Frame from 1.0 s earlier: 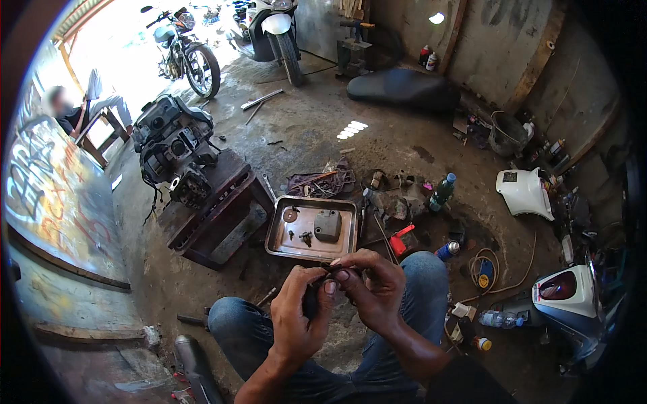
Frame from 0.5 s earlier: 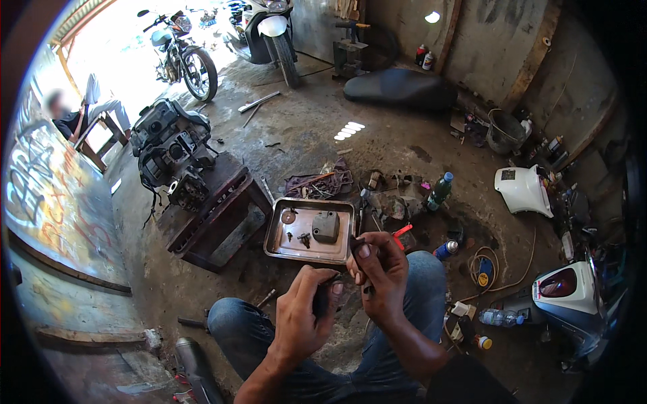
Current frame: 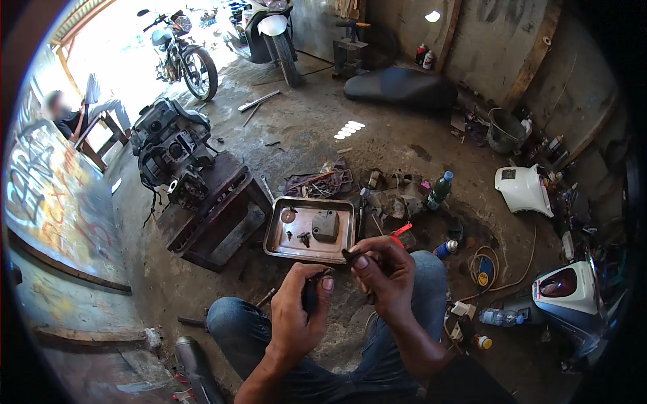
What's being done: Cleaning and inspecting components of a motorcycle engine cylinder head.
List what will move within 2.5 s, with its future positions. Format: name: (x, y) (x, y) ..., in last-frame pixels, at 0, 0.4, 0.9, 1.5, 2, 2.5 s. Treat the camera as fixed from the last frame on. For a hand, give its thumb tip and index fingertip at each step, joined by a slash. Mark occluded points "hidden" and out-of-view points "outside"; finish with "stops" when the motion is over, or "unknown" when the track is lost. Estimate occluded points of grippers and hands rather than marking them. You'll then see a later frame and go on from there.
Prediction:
small dark scraping tool: (350, 257) (324, 264) (360, 233) (351, 246) (326, 259) (378, 226)
left hand: (327, 280)/(322, 271) (325, 281)/(319, 273) (340, 294)/(336, 272) (329, 279)/(317, 268) (323, 281)/(313, 267) (323, 277)/(318, 271)
right hand: (356, 257)/(357, 247) (330, 271)/(332, 260) (363, 237)/(362, 235) (361, 248)/(362, 240) (332, 263)/(334, 257) (381, 227)/(376, 221)

